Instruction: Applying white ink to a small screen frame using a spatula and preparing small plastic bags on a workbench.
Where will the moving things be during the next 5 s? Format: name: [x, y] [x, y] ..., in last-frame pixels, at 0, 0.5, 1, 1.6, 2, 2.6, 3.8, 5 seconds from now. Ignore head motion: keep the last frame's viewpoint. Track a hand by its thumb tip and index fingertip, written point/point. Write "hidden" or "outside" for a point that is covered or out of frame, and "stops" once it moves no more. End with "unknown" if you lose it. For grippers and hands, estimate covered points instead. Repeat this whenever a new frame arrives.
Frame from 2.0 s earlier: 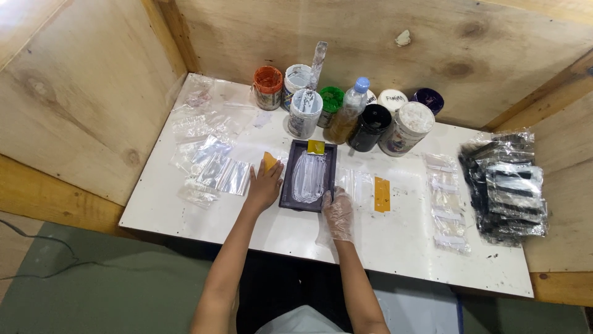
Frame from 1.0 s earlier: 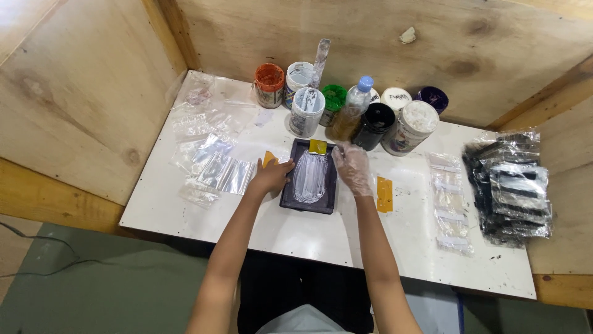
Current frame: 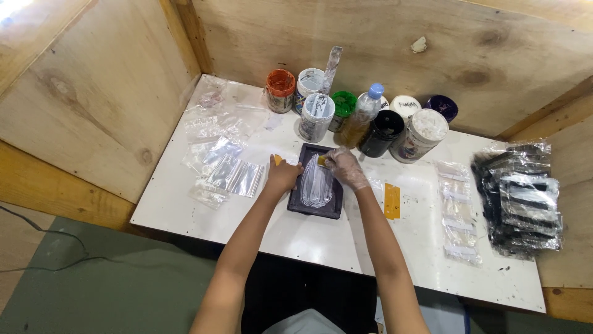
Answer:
small yellow squeegee: [322, 161] [320, 170] [317, 174] [320, 176] [316, 181] [322, 164] [315, 195] [317, 192]
right hand: [326, 163]/[323, 159] [319, 171]/[318, 167] [313, 181]/[312, 176] [318, 182]/[317, 178] [317, 188]/[314, 184] [324, 170]/[320, 164] [312, 201]/[319, 197] [320, 200]/[316, 197]

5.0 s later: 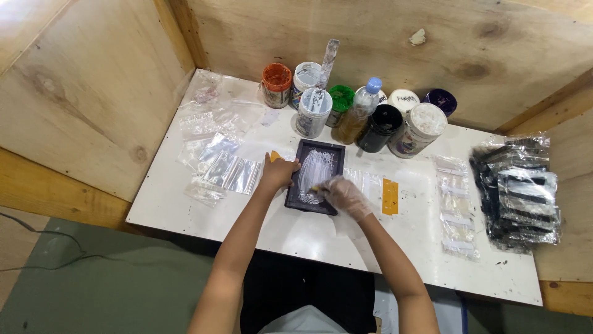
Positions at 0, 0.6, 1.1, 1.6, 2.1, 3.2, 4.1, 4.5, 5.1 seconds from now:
dark screen printing frame: [315, 176] [315, 176] [315, 176] [315, 176] [315, 176] [315, 176] [315, 176] [317, 174] [357, 184]
small yellow squeegee: [316, 189] [315, 189] [318, 156] [314, 169] [311, 184] [320, 149] [326, 148] [326, 148] [369, 154]
left hand: [292, 185]/[298, 163] [292, 185]/[298, 164] [291, 185]/[297, 164] [291, 185]/[296, 163] [292, 185]/[298, 164] [293, 184]/[298, 162] [292, 184]/[298, 160] [284, 177]/[287, 162] [283, 177]/[288, 161]
right hand: [319, 197]/[315, 194] [319, 197]/[319, 194] [319, 162]/[315, 157] [316, 180]/[312, 175] [310, 192]/[306, 187] [324, 150]/[323, 143] [330, 196]/[340, 188] [336, 195]/[341, 192] [367, 212]/[370, 205]

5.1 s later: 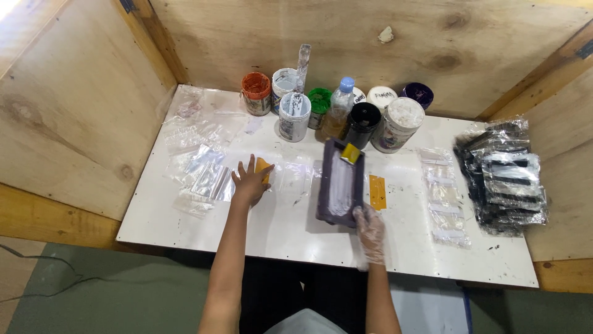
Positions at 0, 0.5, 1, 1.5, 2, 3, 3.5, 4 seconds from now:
dark screen printing frame: [341, 184] [331, 182] [286, 173] stops
small yellow squeegee: [350, 153] [347, 155] [301, 147] [298, 148] [298, 148] [289, 153] [284, 166] [283, 194]
left hand: [268, 183]/[272, 168] [269, 179]/[270, 169] [265, 168]/[264, 167] [264, 174]/[263, 165] [264, 180]/[267, 169] [262, 176]/[264, 174] [257, 182]/[262, 180] [259, 185]/[263, 178]
right hand: [353, 211]/[356, 203] [347, 205]/[350, 198] [307, 188]/[313, 184] [299, 191]/[309, 184] [303, 147]/[304, 147] [290, 158]/[290, 152] [283, 173]/[283, 169] [281, 201]/[285, 194]

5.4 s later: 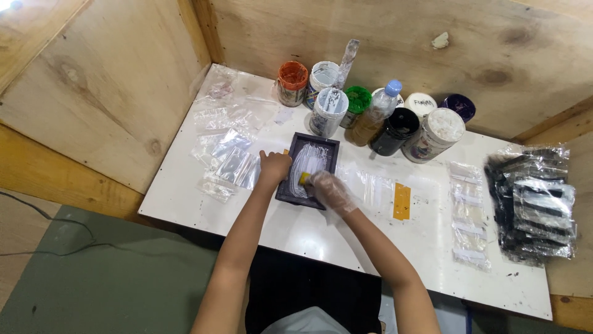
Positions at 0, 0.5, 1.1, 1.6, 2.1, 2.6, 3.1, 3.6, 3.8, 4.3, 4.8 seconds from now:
small yellow squeegee: [305, 178] [307, 176] [312, 166] [307, 181] [307, 156] [307, 165] [316, 145] [316, 145] [318, 146] [318, 142] [318, 138]
left hand: [281, 177]/[284, 171] [281, 178]/[284, 171] [281, 177]/[285, 169] [286, 175]/[285, 168] [284, 179]/[283, 168] [285, 180]/[285, 167] [287, 173]/[287, 159] [300, 150]/[303, 140] [315, 144]/[315, 134] [322, 144]/[308, 131] [326, 138]/[308, 128]
right hand: [304, 192]/[311, 185] [302, 185]/[308, 180] [302, 176]/[308, 175] [310, 190]/[314, 186] [301, 164]/[307, 161] [305, 175]/[304, 168] [336, 139]/[333, 135] [404, 184]/[398, 177] [410, 186]/[403, 178] [419, 190]/[414, 181] [418, 189]/[410, 181]

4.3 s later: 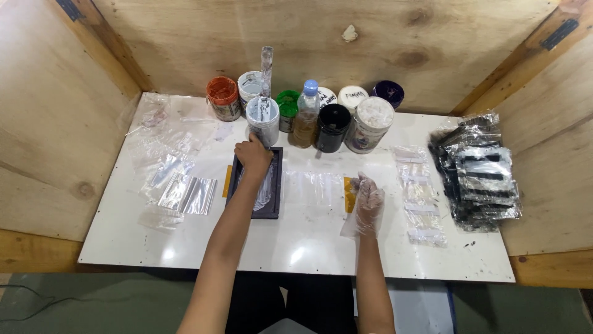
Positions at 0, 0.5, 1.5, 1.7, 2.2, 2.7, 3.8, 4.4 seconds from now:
dark screen printing frame: [255, 183] [255, 183] [255, 183] [255, 183] [256, 183] [237, 181] [227, 193] [224, 196]
small yellow squeegee: [263, 152] [262, 149] [259, 151] [259, 151] [259, 150] [237, 145] [227, 157] [224, 162]
left hand: [271, 152]/[253, 143] [269, 147]/[249, 141] [240, 170]/[223, 159] [236, 179]/[228, 172] [233, 178]/[230, 172] [212, 181]/[209, 173] [201, 193]/[197, 185] [199, 196]/[195, 190]
right hand: [364, 182]/[358, 173] [362, 180]/[354, 174] [359, 183]/[353, 173] [347, 183]/[342, 177] [337, 189]/[345, 178] [338, 189]/[344, 178] [354, 185]/[359, 176] [358, 187]/[363, 176]

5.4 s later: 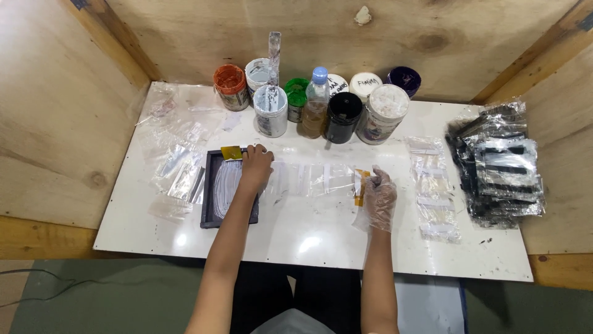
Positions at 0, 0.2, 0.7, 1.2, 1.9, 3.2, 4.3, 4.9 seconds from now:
strip of clear plastic bags: [313, 179] [313, 180] [313, 180] [313, 179] [314, 176] [319, 166] [439, 175] [445, 182]
left hand: [270, 169]/[271, 161] [269, 169]/[269, 166] [266, 165]/[265, 159] [267, 170]/[267, 169] [262, 159]/[262, 157] [271, 146]/[271, 146] [436, 126]/[437, 125] [417, 149]/[421, 139]
right hand: [369, 182]/[374, 169] [369, 182]/[373, 170] [368, 182]/[372, 170] [366, 181]/[372, 169] [359, 173]/[373, 156] [373, 176]/[381, 163] [453, 202]/[467, 201] [454, 211]/[472, 207]

